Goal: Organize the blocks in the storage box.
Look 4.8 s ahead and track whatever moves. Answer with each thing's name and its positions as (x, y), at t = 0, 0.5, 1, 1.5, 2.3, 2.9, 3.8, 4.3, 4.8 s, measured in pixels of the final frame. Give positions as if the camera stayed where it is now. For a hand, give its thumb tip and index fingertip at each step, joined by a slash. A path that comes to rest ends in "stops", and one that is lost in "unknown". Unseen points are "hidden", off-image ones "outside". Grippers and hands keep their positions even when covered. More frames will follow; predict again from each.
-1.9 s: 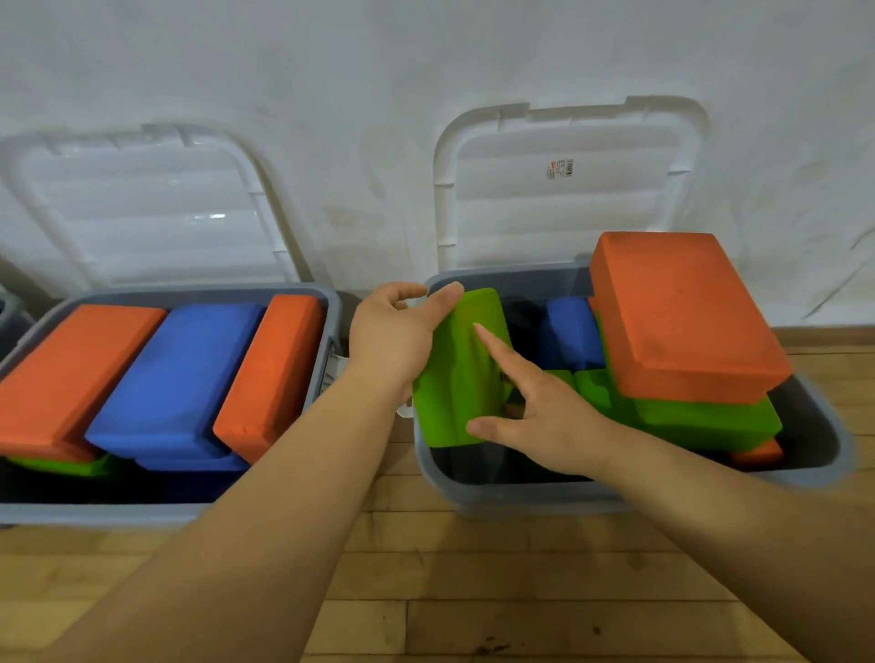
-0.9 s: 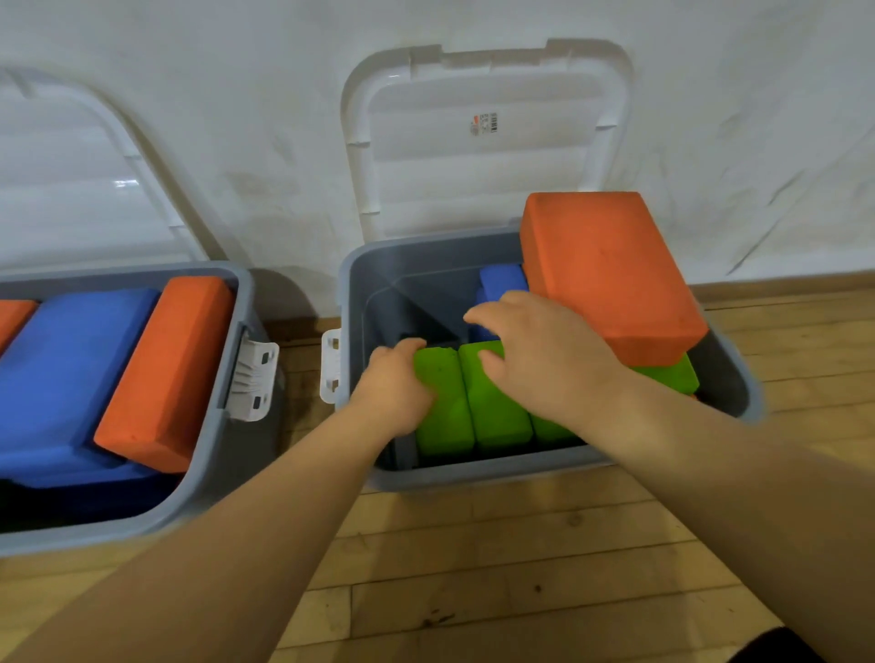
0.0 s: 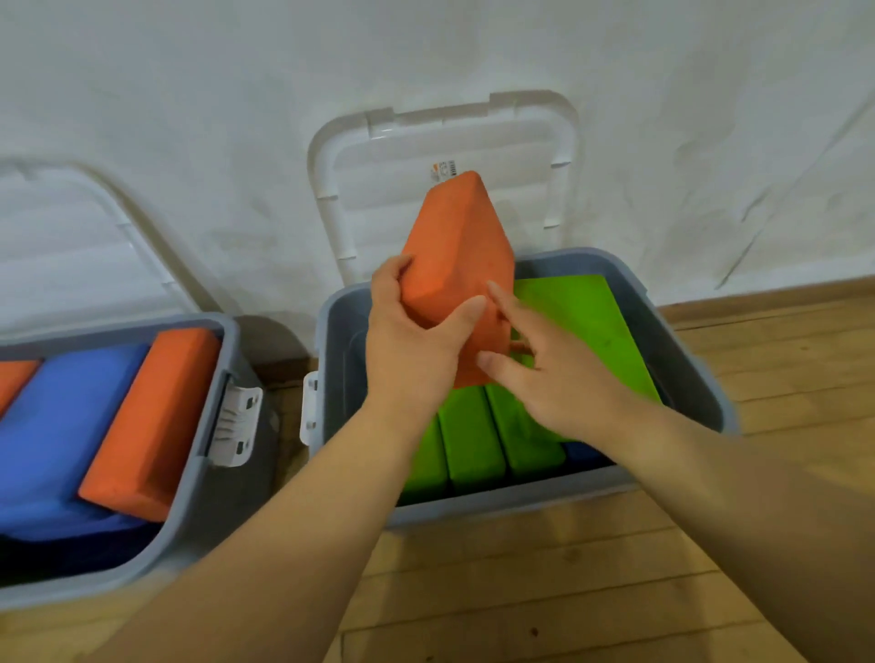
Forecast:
orange foam block: (459, 267) (426, 313) (448, 307) (457, 309) (442, 340) stops
green foam block: (591, 328) (591, 328) (591, 328) (591, 328) (591, 328) (407, 294) (381, 304) (396, 328) (393, 328)
left hand: (478, 297)/(413, 252) (462, 338)/(390, 272) (468, 309)/(423, 238) (480, 288)/(445, 254) (515, 373)/(505, 372) (404, 282)/(338, 238) (416, 286)/(367, 226) (412, 294)/(383, 272) (400, 324)/(386, 298)
right hand: (474, 358)/(486, 282) (499, 384)/(520, 320) (540, 353)/(557, 317) (538, 353)/(556, 315) (534, 343)/(557, 305) (447, 381)/(451, 311) (433, 397)/(449, 348) stops

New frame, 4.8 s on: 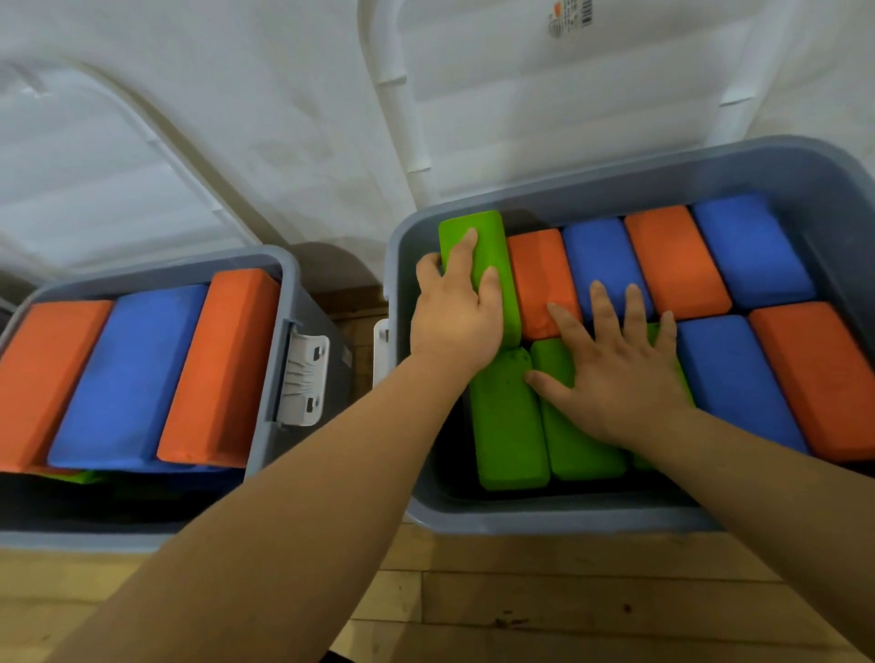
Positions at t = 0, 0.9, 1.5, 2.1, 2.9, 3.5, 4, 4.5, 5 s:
green foam block: (481, 276) (483, 291) stops
orange foam block: (221, 366) (221, 366) (221, 366) (221, 366) (221, 366) (176, 358) outside outside outside
left hand: (489, 268)/(470, 229) (504, 297)/(473, 259) (95, 392)/(66, 354) (118, 371)/(106, 327) (122, 374)/(117, 330) (114, 375)/(109, 330) outside outside (21, 351)/(18, 293)
right hand: (531, 370)/(558, 299) (528, 370)/(558, 297) (210, 401)/(223, 326) (149, 386)/(169, 317) (174, 391)/(195, 331) (150, 389)/(168, 315) outside outside (135, 365)/(186, 329)

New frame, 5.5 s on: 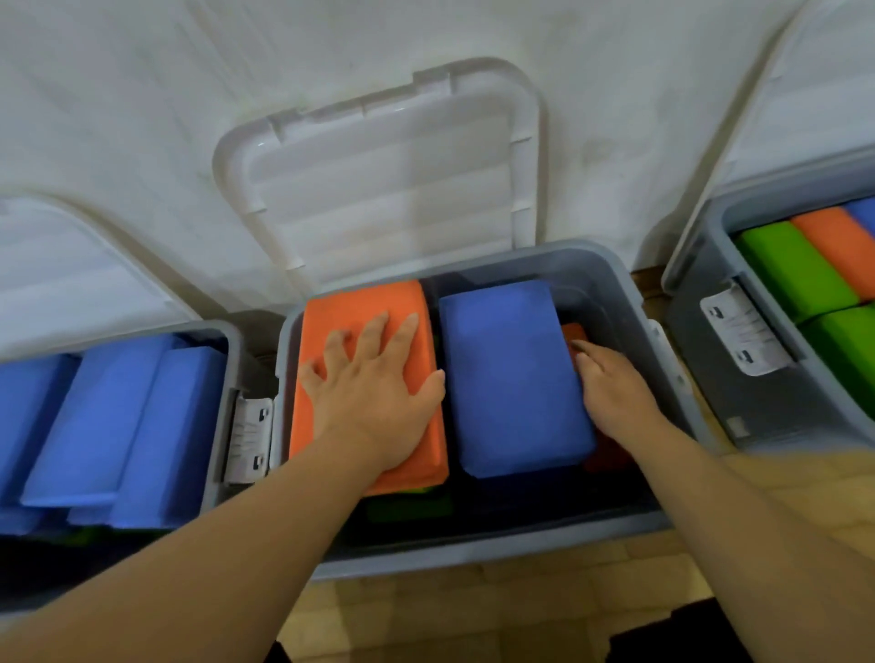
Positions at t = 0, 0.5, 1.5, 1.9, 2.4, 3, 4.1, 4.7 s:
orange foam block: (591, 396) (589, 393) (576, 392) (570, 382) (577, 379) (634, 354) (585, 391) (581, 355)
blue foam block: (513, 376) (513, 376) (486, 379) (487, 376) (495, 374) (510, 380) (504, 367) (504, 367)
left hand: (439, 368)/(406, 309) (441, 381)/(410, 323) (496, 444)/(527, 373) (498, 442)/(527, 371) (493, 433)/(518, 379) (501, 428)/(509, 367) (489, 413)/(492, 379) (491, 395)/(490, 378)
right hand: (578, 349)/(567, 338) (588, 397)/(601, 374) (579, 432)/(595, 374) (572, 456)/(584, 389) (588, 447)/(602, 376) (673, 345)/(728, 284) (586, 364)/(597, 334) (564, 328)/(592, 295)

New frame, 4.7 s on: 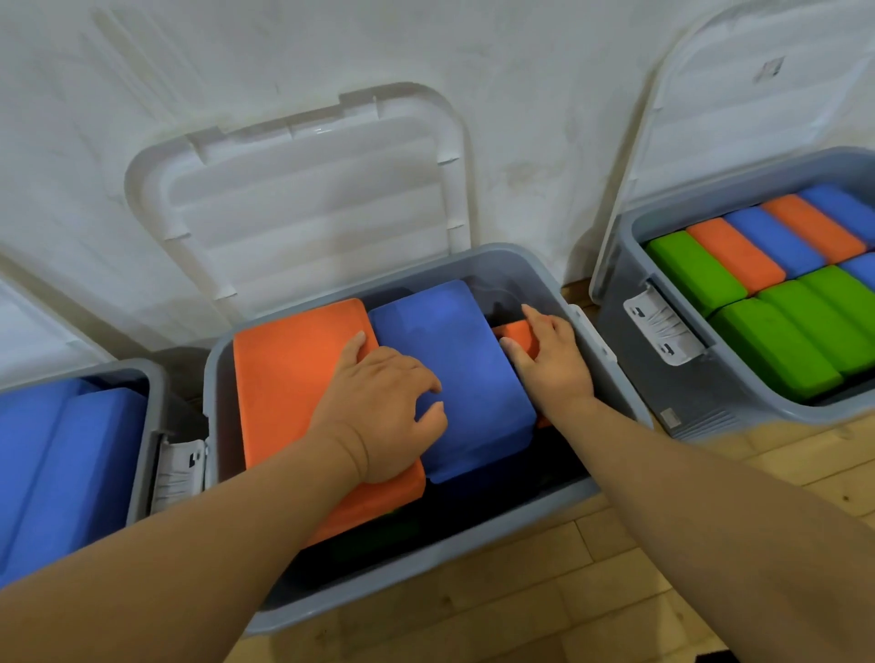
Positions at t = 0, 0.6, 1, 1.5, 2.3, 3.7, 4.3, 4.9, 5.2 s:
orange foam block: (525, 362) (550, 416) (546, 407) stops
blue foam block: (454, 376) (454, 376) (454, 376) (443, 352) (519, 285) (497, 311) stops
blue foam block: (482, 502) (482, 502) (482, 502) (482, 502) (482, 502) (482, 502) (409, 400) (436, 291) (248, 334)
left hand: (440, 402)/(439, 389) (435, 397)/(428, 392) (422, 386)/(411, 386) (381, 384)/(364, 360) (383, 402)/(373, 352) (350, 401)/(350, 353) (349, 398)/(349, 353) (358, 389)/(321, 318) (315, 326)/(302, 240)
right hand: (506, 336)/(528, 304) (533, 380)/(531, 355) (481, 405)/(522, 355) (467, 372)/(520, 310) (521, 321)/(569, 224) (467, 406)/(487, 370) (442, 412)/(476, 359) (522, 317)/(544, 259) (428, 280)/(427, 249)

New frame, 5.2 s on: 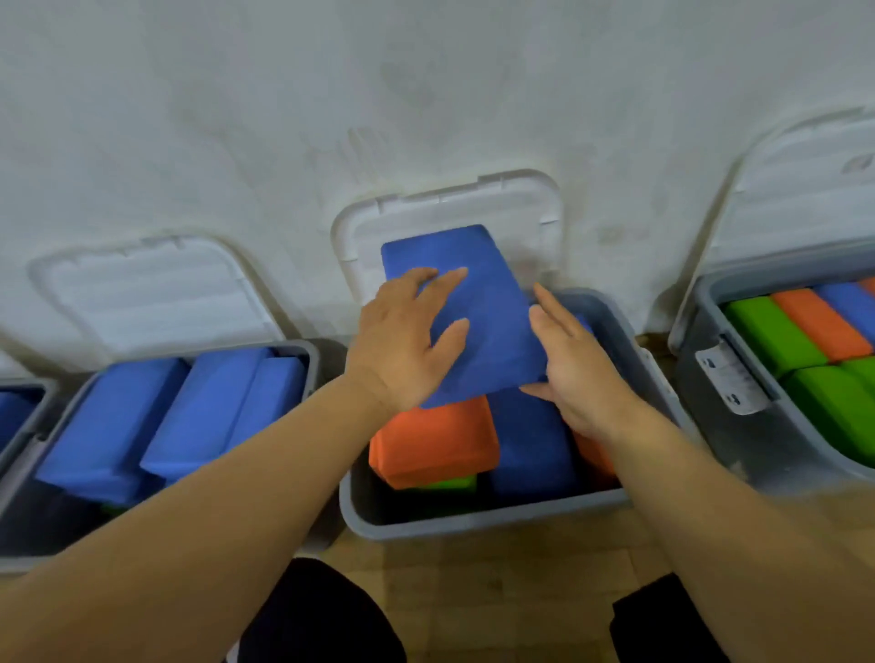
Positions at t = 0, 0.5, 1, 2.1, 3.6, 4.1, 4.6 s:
blue foam block: (462, 312) (439, 327) (431, 322) (440, 336) (487, 363) stops
blue foam block: (529, 444) (529, 444) (518, 414) (668, 233) (492, 252) (492, 244) (471, 252)
orange foam block: hidden hidden hidden (533, 448) hidden hidden (533, 416)
left hand: (461, 323)/(455, 273) (472, 370)/(462, 322) (459, 354)/(448, 310) (481, 374)/(468, 331) (483, 293)/(462, 256) (486, 287)/(465, 250) (488, 289)/(466, 250)
right hand: (530, 306)/(530, 286) (532, 406)/(546, 388) (520, 452)/(547, 407) (670, 276)/(681, 216) unknown

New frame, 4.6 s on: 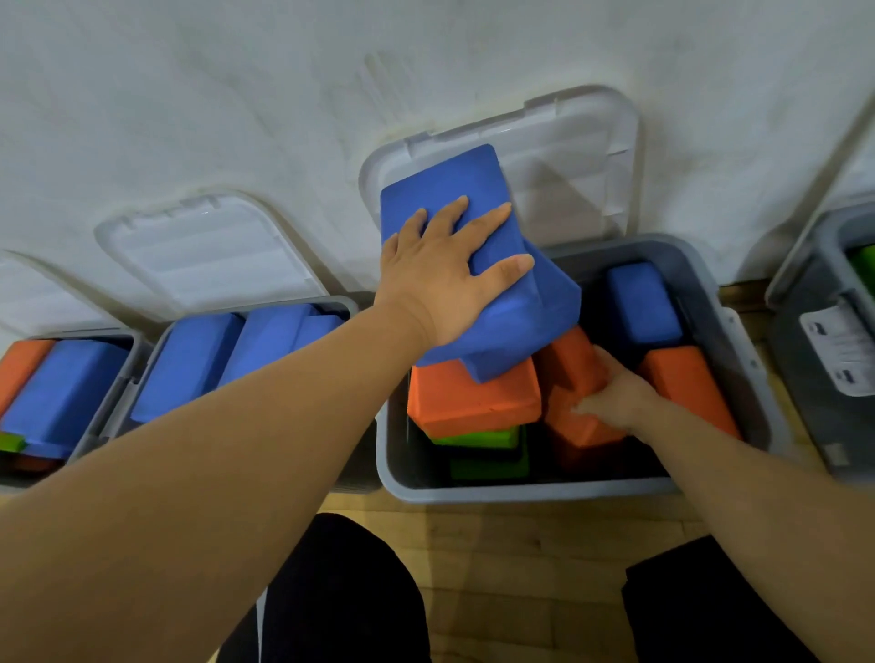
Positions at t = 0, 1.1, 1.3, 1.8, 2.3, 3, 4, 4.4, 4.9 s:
blue foam block: (536, 314) (536, 314) (536, 314) (536, 314) (536, 314) (536, 314) (490, 291) (483, 290) (466, 292)
blue foam block: (458, 253) (443, 284) (441, 288) (446, 286) (443, 281) (450, 279) (658, 147) (610, 278) (577, 281)
orange foam block: (577, 392) (669, 371) (651, 392) (616, 428) (602, 419) stops
left hand: (521, 257)/(501, 205) (522, 289)/(502, 230) (518, 292)/(499, 231) (526, 289)/(504, 230) (523, 282)/(504, 225) (502, 275)/(500, 229) (515, 340)/(476, 285) (502, 342)/(434, 286) (474, 316)/(462, 274)
right hand: (565, 412)/(583, 349) (721, 339)/(821, 279) (702, 337)/(807, 281) (607, 396)/(633, 339) (585, 414)/(600, 367) (533, 319)/(544, 253) (740, 224)/(827, 129) (670, 284)/(687, 227) (622, 277)/(652, 211)

